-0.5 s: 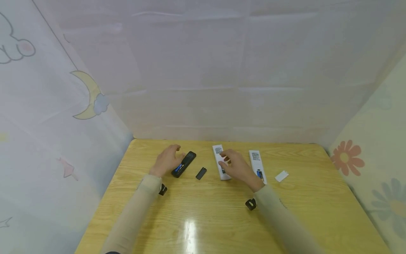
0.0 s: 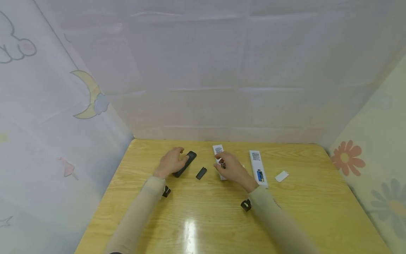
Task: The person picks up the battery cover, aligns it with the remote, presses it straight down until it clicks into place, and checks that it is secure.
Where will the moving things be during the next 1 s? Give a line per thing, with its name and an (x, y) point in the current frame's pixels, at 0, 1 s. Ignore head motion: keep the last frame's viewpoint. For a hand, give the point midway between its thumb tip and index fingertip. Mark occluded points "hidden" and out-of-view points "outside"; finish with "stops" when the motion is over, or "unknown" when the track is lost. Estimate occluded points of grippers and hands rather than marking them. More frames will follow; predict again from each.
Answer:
right hand: (218, 162) (207, 168)

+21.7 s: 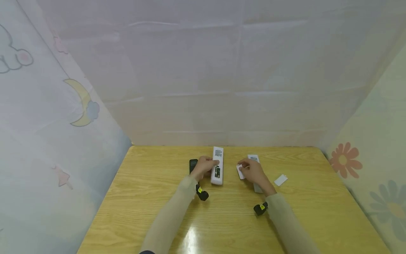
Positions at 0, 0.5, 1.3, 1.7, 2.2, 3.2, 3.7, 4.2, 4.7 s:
white battery cover: (240, 172) (239, 169) (237, 164) (235, 163) (232, 162) (229, 160) (227, 161) stops
right hand: (243, 167) (243, 164) (243, 158) (241, 157) (238, 155) (234, 154) stops

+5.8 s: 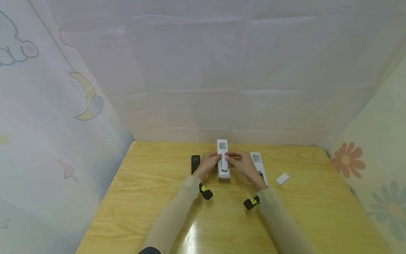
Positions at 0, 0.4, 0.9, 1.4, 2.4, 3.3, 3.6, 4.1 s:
white battery cover: (225, 162) (225, 164) (224, 165) (224, 166) (222, 167) (222, 168) (222, 169) (224, 172)

